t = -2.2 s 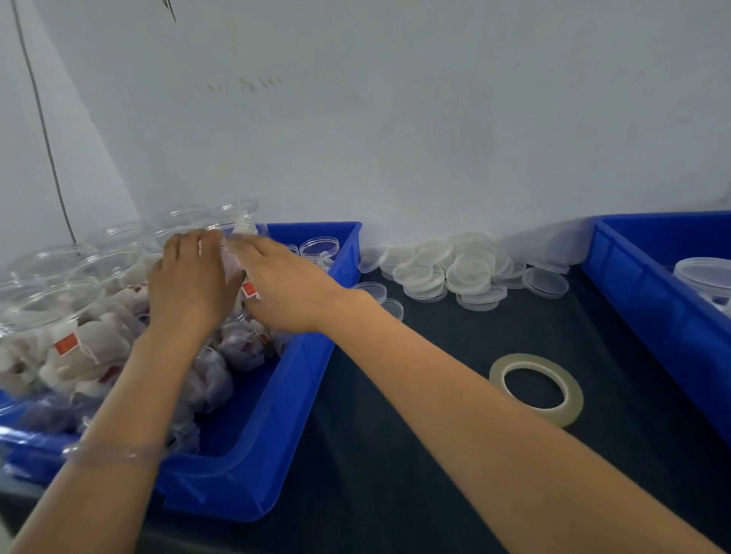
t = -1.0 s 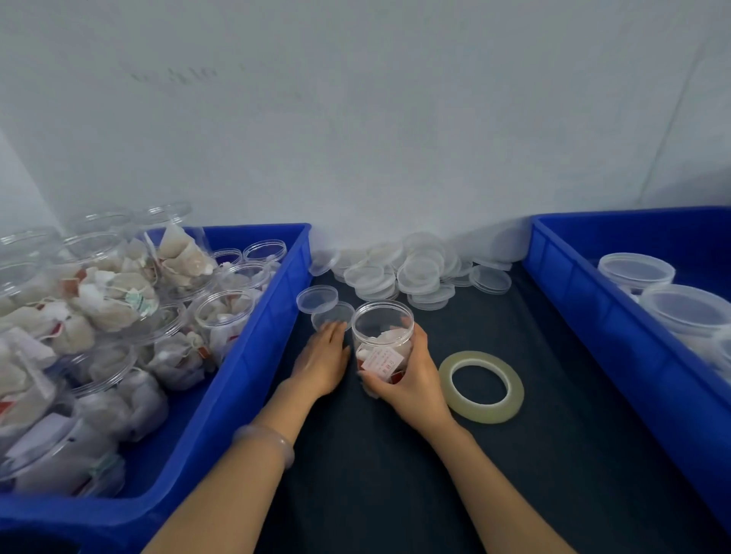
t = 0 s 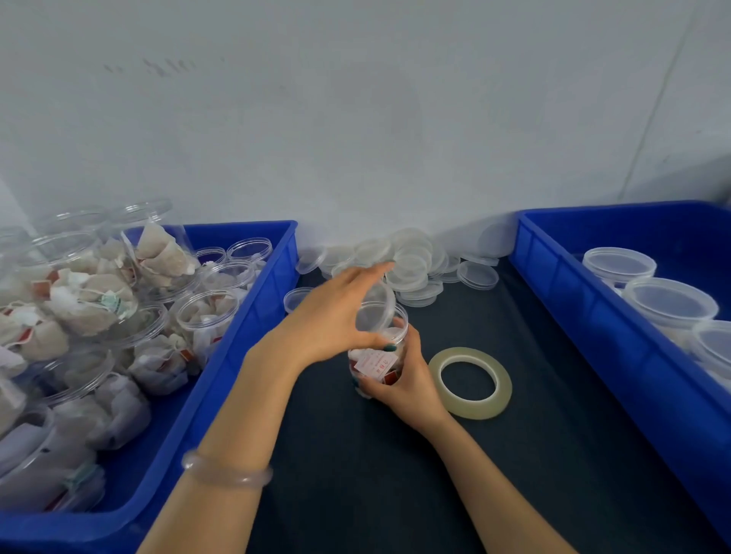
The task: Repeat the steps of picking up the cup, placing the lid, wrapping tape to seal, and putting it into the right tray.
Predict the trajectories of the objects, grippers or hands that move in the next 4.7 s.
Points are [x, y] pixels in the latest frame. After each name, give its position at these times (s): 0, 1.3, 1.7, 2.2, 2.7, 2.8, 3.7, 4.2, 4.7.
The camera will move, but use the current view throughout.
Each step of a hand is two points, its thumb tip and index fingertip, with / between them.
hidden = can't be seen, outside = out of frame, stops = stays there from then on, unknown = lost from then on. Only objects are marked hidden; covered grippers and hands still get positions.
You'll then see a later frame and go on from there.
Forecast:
clear plastic cup of tea bags: [377, 356] [383, 364] [381, 373] [384, 389] [390, 371] [394, 364] [385, 352] stops
translucent round plastic lid: [375, 308] [376, 316] [364, 316] [371, 331] [390, 325] [393, 321] [381, 315] stops
roll of clear yellowish tape: [469, 383] [469, 383] [469, 383] [469, 383] [469, 383] [466, 382] [461, 346] [500, 342] [486, 328]
left hand: [392, 343]/[391, 260] [399, 318]/[404, 290] [388, 311]/[368, 290] [393, 313]/[408, 304] [405, 336]/[406, 303] [413, 332]/[409, 302] [444, 341]/[440, 336] [424, 367]/[423, 366] [351, 363]/[347, 355]
right hand: [358, 377]/[387, 321] [357, 378]/[372, 326] [344, 390]/[375, 319] [383, 386]/[368, 371] [431, 413]/[441, 367] [442, 418]/[447, 383] [467, 369]/[459, 357] [452, 367]/[474, 387] [451, 357]/[477, 367]

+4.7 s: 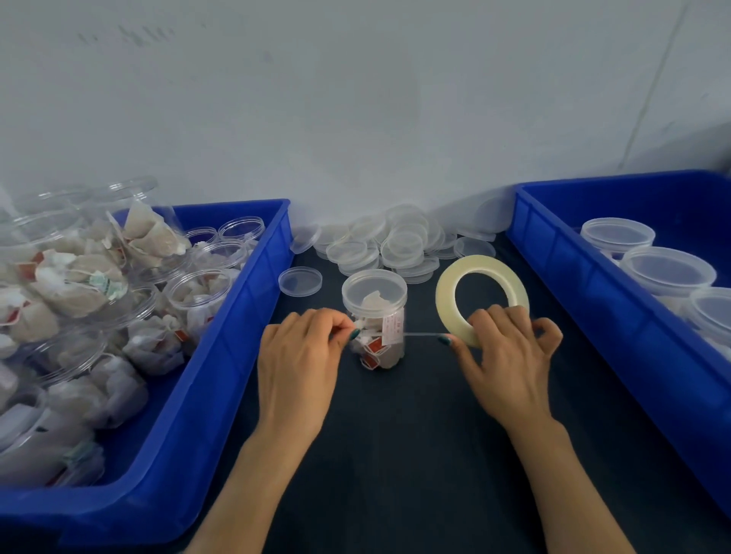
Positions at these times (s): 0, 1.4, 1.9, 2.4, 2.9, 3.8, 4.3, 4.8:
clear plastic cup of tea bags: [377, 331] [375, 322] [382, 336] [365, 342] [363, 352] [381, 342] [388, 346] [384, 349]
translucent round plastic lid: [375, 291] [376, 289] [382, 294] [370, 294] [371, 301] [384, 303] [386, 308] [389, 312]
roll of clear yellowish tape: [481, 299] [438, 297] [449, 296] [435, 307] stops
left hand: [345, 338]/[341, 330] [408, 317]/[349, 266] [403, 322]/[376, 279] [373, 313]/[375, 287] [356, 306]/[390, 313] [415, 337]/[379, 283] [408, 344]/[386, 290] [418, 351]/[400, 286]
right hand: [446, 330]/[472, 339] [412, 298]/[431, 309] [434, 303]/[455, 323] [429, 302]/[448, 334] [425, 303]/[448, 328] [425, 315]/[441, 328] [434, 306]/[454, 322] [422, 317]/[439, 319]

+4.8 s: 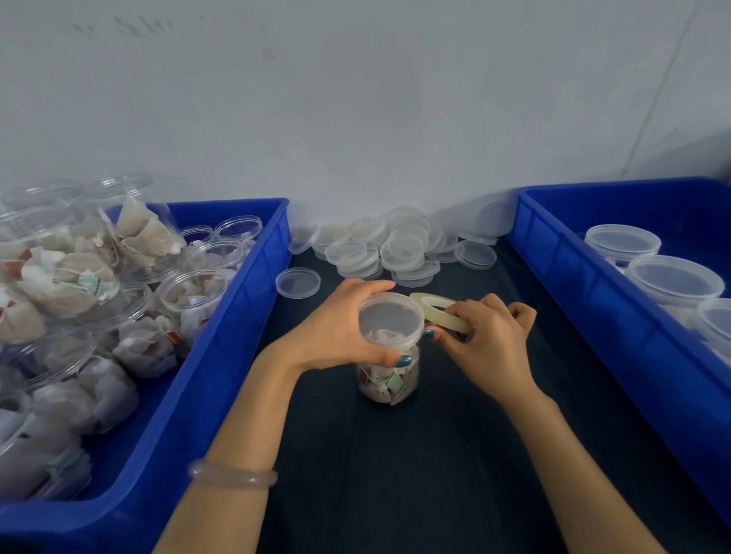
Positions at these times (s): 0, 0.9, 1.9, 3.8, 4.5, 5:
clear plastic cup of tea bags: [388, 363] [387, 376] [409, 396] hidden hidden hidden
translucent round plastic lid: [391, 319] [408, 324] [440, 337] hidden hidden hidden
roll of clear yellowish tape: [444, 313] [443, 289] [474, 321] [455, 349] stops
left hand: [420, 359]/[402, 291] [440, 352]/[425, 282] [458, 351]/[453, 346] [383, 351]/[396, 348] [386, 364]/[399, 361] [216, 310]/[206, 269]
right hand: [424, 324]/[441, 325] [435, 312]/[427, 322] [462, 336]/[457, 346] unknown

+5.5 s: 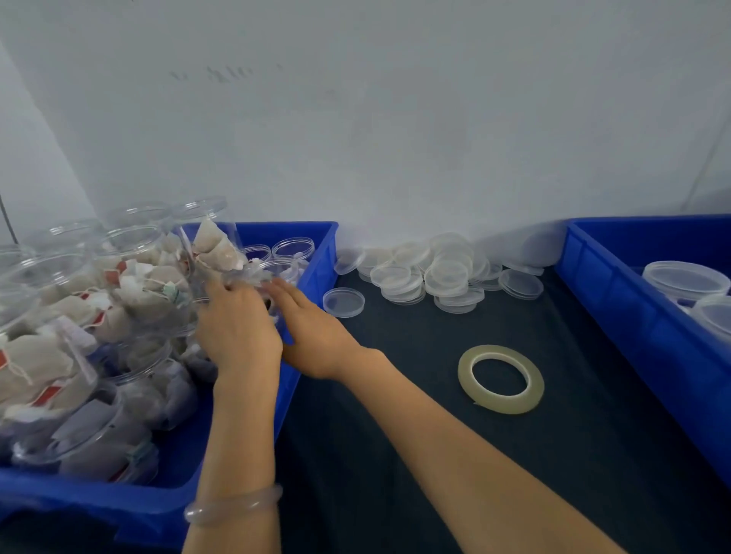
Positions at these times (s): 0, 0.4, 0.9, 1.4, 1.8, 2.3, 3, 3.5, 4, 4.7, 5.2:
roll of clear yellowish tape: [500, 378] [500, 378] [500, 378] [500, 378] [500, 378] [500, 378] [500, 378] [500, 378] [500, 378] [505, 345] [503, 336]
clear plastic cup of tea bags: [254, 291] [353, 287] [410, 344] [410, 343] [412, 345] [415, 355] [416, 367] [418, 377] [421, 375] [427, 358] [427, 358]
translucent round plastic lid: [343, 302] [343, 302] [343, 302] [365, 327] [374, 284] [431, 317] [422, 320] [416, 322] [429, 325] [425, 320] [425, 320]
left hand: [249, 310]/[232, 293] [357, 288]/[349, 285] [364, 334]/[356, 302] [371, 341]/[367, 332] [344, 265]/[361, 273] [451, 298]/[453, 303] [458, 308]/[437, 295] [433, 315]/[445, 307] [448, 330]/[457, 318] [487, 355]/[488, 328] [493, 336]/[490, 335]
right hand: [272, 340]/[266, 283] [337, 308]/[363, 263] [388, 367]/[434, 307] [392, 372]/[426, 315] [394, 372]/[423, 321] [396, 371]/[422, 326] [402, 362]/[414, 327] [417, 369]/[412, 344] [435, 378]/[445, 347] [510, 363]/[504, 352] [502, 366]/[500, 339]

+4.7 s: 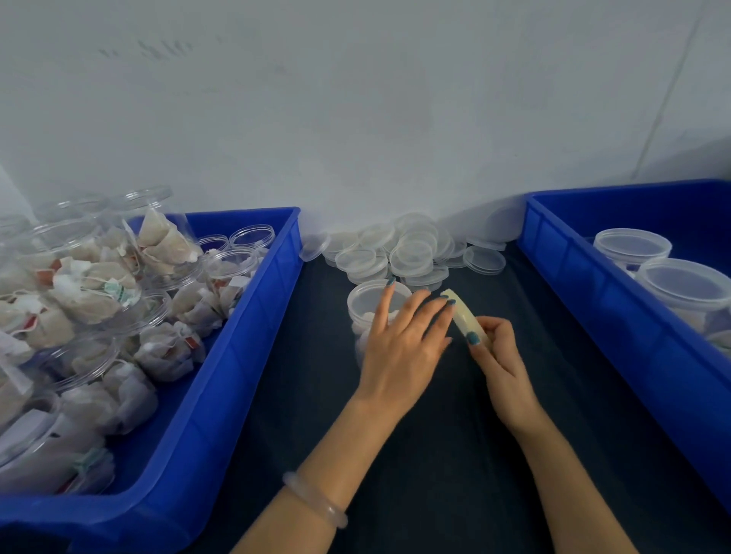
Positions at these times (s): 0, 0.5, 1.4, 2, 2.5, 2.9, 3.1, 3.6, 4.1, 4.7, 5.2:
roll of clear yellowish tape: [465, 320] [462, 311] [466, 319] [461, 301] [447, 303] [440, 314] [439, 308] [455, 315] [438, 337] [447, 323] [449, 312]
clear plastic cup of tea bags: [364, 337] [364, 337] [364, 337] [364, 337] [364, 337] [389, 334] [390, 332] [385, 361] [368, 361] [370, 366] [381, 358]
left hand: [446, 331]/[446, 304] [450, 312]/[447, 311] [376, 317]/[375, 320] [321, 325]/[321, 330] [343, 311]/[344, 307] [392, 307]/[363, 280] [419, 327]/[366, 280] [399, 335]/[379, 298] [358, 315]/[371, 298] [355, 311]/[392, 319] [352, 303]/[381, 304]
right hand: [468, 337]/[463, 327] [461, 340]/[458, 314] [462, 336]/[478, 356] [435, 318]/[464, 330] [425, 313]/[451, 326] [436, 311]/[446, 335] [451, 310]/[451, 333] [438, 307]/[465, 331] [437, 299]/[448, 344] [436, 315]/[454, 345] [429, 318]/[446, 330]

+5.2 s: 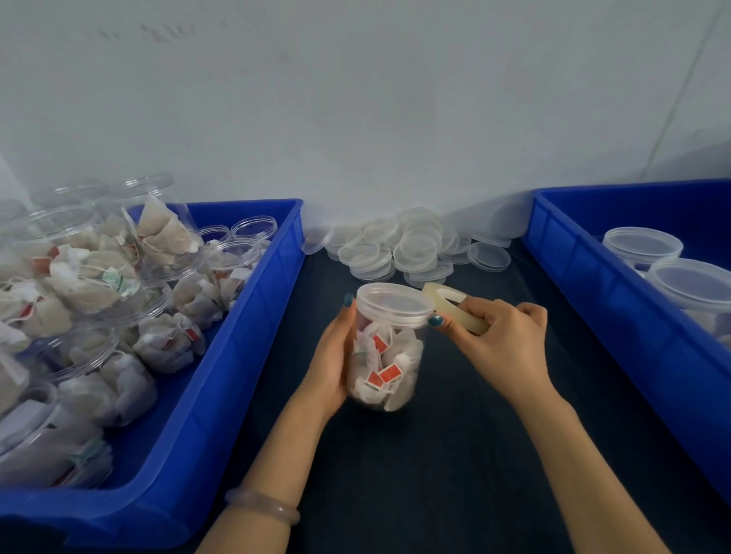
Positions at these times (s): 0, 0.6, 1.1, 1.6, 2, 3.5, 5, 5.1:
roll of clear yellowish tape: [457, 308] [466, 318] [463, 300] [453, 296] [458, 282] [460, 353] stops
translucent round plastic lid: [395, 303] [386, 312] [393, 315] [411, 311] [408, 306] hidden hidden hidden
left hand: [357, 297]/[386, 299] [409, 343]/[386, 291] [401, 353]/[397, 294] [445, 327]/[405, 291] [430, 320]/[406, 289] [380, 340]/[392, 337] [382, 347]/[394, 346] [383, 352]/[396, 350]
right hand: [437, 315]/[453, 327] [449, 327]/[474, 347] [438, 313]/[456, 310] [455, 321]/[447, 314] [442, 301]/[445, 311] unknown

